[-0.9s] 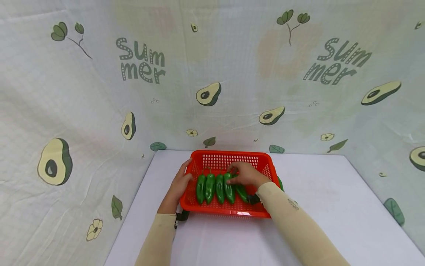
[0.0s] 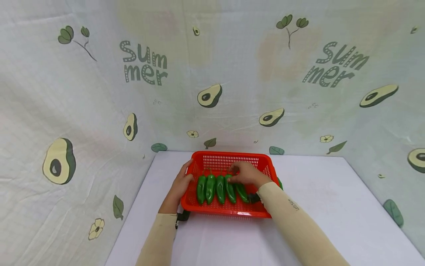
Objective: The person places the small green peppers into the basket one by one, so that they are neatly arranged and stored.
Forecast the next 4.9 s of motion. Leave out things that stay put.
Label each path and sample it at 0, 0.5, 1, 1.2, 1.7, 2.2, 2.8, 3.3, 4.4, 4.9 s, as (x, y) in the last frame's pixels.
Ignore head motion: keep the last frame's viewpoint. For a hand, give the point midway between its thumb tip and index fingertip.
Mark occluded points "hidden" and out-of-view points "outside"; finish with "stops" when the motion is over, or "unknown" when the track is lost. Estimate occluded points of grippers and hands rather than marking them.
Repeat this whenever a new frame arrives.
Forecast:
small green pepper: hidden hidden (301, 220) (301, 220) (301, 220) (300, 222) (300, 223) (300, 224) (300, 232) (303, 231)
right hand: (230, 178) (242, 171) (276, 172) (287, 182) (300, 205) (300, 213) (299, 217) (298, 217) (297, 224) (299, 223)

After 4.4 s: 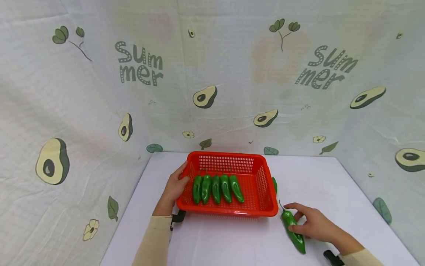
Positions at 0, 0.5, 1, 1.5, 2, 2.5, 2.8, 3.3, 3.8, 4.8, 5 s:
small green pepper: (293, 231) (296, 229) (298, 221) (297, 205) (289, 192) (277, 179) (265, 172) (245, 167) (229, 174) (231, 182) (232, 183)
right hand: (290, 223) (292, 221) (296, 213) (295, 197) (289, 184) (278, 170) (266, 164) (245, 160) (228, 168) (229, 177) (230, 178)

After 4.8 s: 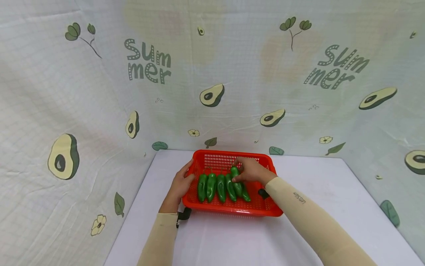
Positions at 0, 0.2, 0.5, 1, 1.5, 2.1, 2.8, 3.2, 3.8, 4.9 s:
right hand: (234, 176) (236, 177) (236, 178) (237, 179) (237, 179) (238, 181) (248, 177) (263, 173) (288, 179) (293, 194)

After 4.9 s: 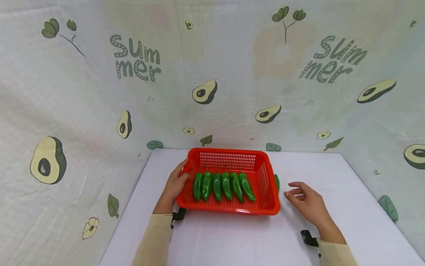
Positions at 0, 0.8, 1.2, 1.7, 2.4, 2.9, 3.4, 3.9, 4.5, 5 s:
small green pepper: (277, 183) (277, 183) (277, 183) (277, 183) (277, 182) (277, 184) (280, 191) (284, 194) (291, 194) (294, 191)
right hand: (290, 192) (289, 194) (288, 194) (284, 187) (279, 183) (277, 184) (278, 187) (286, 186) (294, 186) (297, 182)

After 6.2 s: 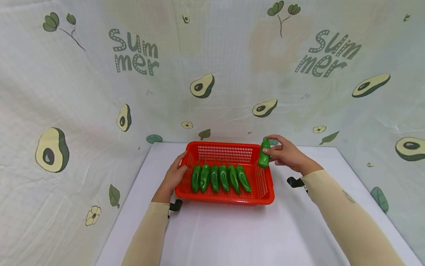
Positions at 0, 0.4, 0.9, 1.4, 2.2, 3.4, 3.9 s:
small green pepper: (264, 154) (246, 156) (230, 161) (226, 164) (230, 170) (232, 177) (232, 178)
small green pepper: (243, 179) (243, 179) (243, 179) (243, 179) (248, 180) (252, 183) (252, 183)
right hand: (268, 145) (247, 148) (228, 153) (224, 157) (229, 164) (231, 170) (234, 168)

